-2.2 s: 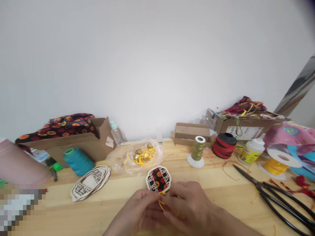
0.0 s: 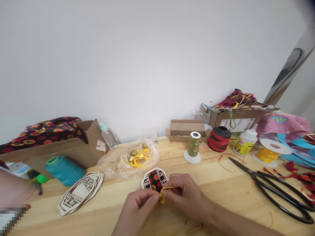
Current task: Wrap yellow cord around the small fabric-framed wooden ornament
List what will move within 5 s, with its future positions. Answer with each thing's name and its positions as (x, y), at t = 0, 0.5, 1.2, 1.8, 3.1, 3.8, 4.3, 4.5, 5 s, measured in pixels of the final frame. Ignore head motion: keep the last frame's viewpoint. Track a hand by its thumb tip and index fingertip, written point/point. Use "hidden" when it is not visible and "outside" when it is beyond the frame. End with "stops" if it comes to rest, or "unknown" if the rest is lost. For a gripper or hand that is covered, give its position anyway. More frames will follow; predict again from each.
octagonal wooden ornament with fabric inset: (155, 181) (155, 182) (156, 185) (160, 180) (160, 179) stops
yellow cord: (162, 194) (163, 192) (166, 196) (168, 178) stops
left hand: (163, 193)/(163, 199) (161, 191)/(160, 193) (165, 197)/(167, 200) (167, 178)/(169, 180) (170, 181)/(173, 189) (169, 180)/(171, 184) (168, 181)/(166, 176) (168, 180)/(165, 173) (169, 183)/(167, 171)
right hand: (164, 193)/(161, 198) (167, 190)/(167, 194) (170, 192)/(169, 194) (175, 177)/(166, 176) (168, 182)/(164, 181) (170, 180)/(164, 181) (169, 182)/(164, 182) (169, 180)/(165, 181) (170, 181)/(168, 184)

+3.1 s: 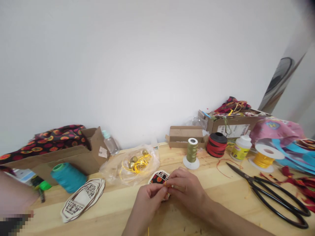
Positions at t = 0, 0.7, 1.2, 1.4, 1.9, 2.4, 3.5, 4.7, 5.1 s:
left hand: (170, 187)/(172, 194) (168, 185)/(170, 190) (167, 186)/(165, 182) (167, 186)/(165, 179) (168, 188)/(166, 177) (169, 187)/(168, 180) (166, 185)/(164, 179) (171, 187)/(171, 189) (170, 185)/(171, 186)
right hand: (167, 188)/(163, 186) (169, 186)/(163, 186) (168, 187)/(164, 188) (169, 186)/(164, 187) (170, 186)/(168, 189) (171, 183)/(172, 190) unknown

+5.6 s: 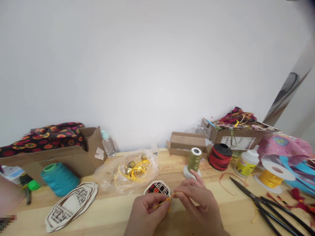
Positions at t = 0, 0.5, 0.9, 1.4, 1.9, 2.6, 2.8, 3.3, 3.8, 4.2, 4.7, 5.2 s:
octagonal wooden ornament with fabric inset: (157, 195) (160, 197) (163, 198) (163, 198) (162, 199) (163, 194) (162, 200) stops
yellow cord: (170, 199) (172, 198) (171, 199) (172, 201) (162, 192) (168, 194) (170, 199) (174, 202) (174, 203) (171, 202) (172, 202) (171, 196)
left hand: (172, 201)/(172, 201) (174, 202)/(173, 202) (170, 197)/(170, 201) (172, 200)/(173, 208) (158, 189)/(158, 201) (167, 194)/(168, 197) (169, 198)/(171, 199) (174, 205)/(176, 201) (175, 205)/(175, 203) (172, 200)/(172, 199) (172, 202)/(172, 203) (171, 201)/(171, 203)
right hand: (178, 193)/(174, 197) (183, 182)/(180, 192) (182, 179)/(178, 187) (183, 179)/(180, 190) (180, 180)/(174, 188) (170, 198)/(168, 200) (172, 196)/(171, 204) (175, 186)/(185, 201) (175, 190)/(177, 200) (176, 186)/(180, 199) (175, 187)/(179, 198) (170, 198)/(168, 202)

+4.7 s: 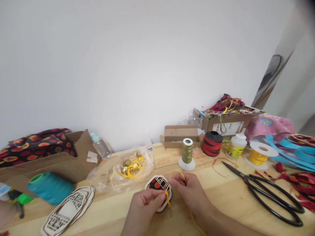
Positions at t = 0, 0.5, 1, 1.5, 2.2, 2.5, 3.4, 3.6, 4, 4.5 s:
yellow cord: (167, 193) (166, 188) (168, 188) (161, 191) (162, 194) (162, 193) (163, 194) (163, 195) (164, 196) (163, 192)
left hand: (167, 193)/(167, 195) (165, 193)/(166, 195) (166, 193)/(166, 197) (161, 190)/(160, 192) (161, 191)/(159, 195) (162, 193)/(161, 196) (165, 196)/(166, 201) (165, 197)/(166, 202) (165, 196)/(166, 197) (164, 194)/(164, 191)
right hand: (168, 179)/(173, 189) (165, 190)/(164, 194) (170, 192)/(170, 201) (180, 164)/(177, 176) (177, 180)/(174, 175) (175, 184)/(165, 171) (165, 202)/(158, 193) (166, 198)/(158, 195) (168, 195)/(163, 198) (168, 194)/(163, 195)

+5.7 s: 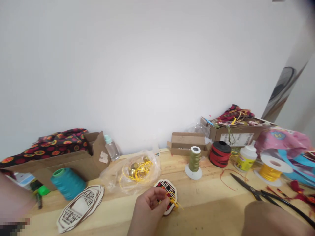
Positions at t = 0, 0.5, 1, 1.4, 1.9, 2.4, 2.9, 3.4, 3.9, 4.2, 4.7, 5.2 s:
yellow cord: (174, 201) (171, 197) (171, 197) (169, 196) (171, 197) (172, 195) (173, 199) (174, 199) (174, 197) (175, 197) (174, 195) (176, 200)
left hand: (170, 198)/(167, 195) (169, 197)/(167, 192) (173, 199)/(172, 197) (173, 198)/(173, 202) (174, 198)/(174, 201) (172, 196)/(171, 199) (175, 201)/(175, 204) (174, 200)/(174, 202) (173, 196)/(174, 200) (174, 196)/(175, 202) (176, 198)/(174, 197) (177, 200)/(178, 203)

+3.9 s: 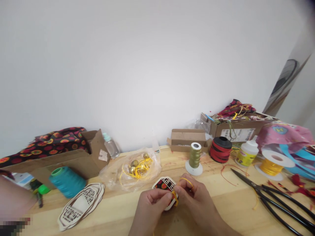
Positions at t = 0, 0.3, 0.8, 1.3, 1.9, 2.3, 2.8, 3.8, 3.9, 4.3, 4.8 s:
yellow cord: (175, 194) (176, 194) (175, 192) (177, 197) (176, 192) (177, 194) (177, 195) (175, 195) (173, 191) (169, 188) (173, 189)
left hand: (173, 193)/(174, 197) (174, 193)/(176, 199) (176, 195)/(175, 193) (178, 197)/(178, 200) (177, 194)/(177, 188) (178, 197)/(179, 195) (176, 196)/(178, 192) (175, 193)/(176, 192) (173, 190)/(173, 189) (170, 186)/(170, 185) (171, 191)/(171, 189)
right hand: (176, 185)/(180, 198) (178, 184)/(183, 197) (176, 185)/(178, 197) (174, 188)/(173, 198) (178, 185)/(181, 197) (179, 182)/(184, 196) (178, 183)/(181, 195) (177, 181)/(179, 194) (176, 183)/(175, 192) (174, 193)/(168, 184) (178, 187)/(172, 183)

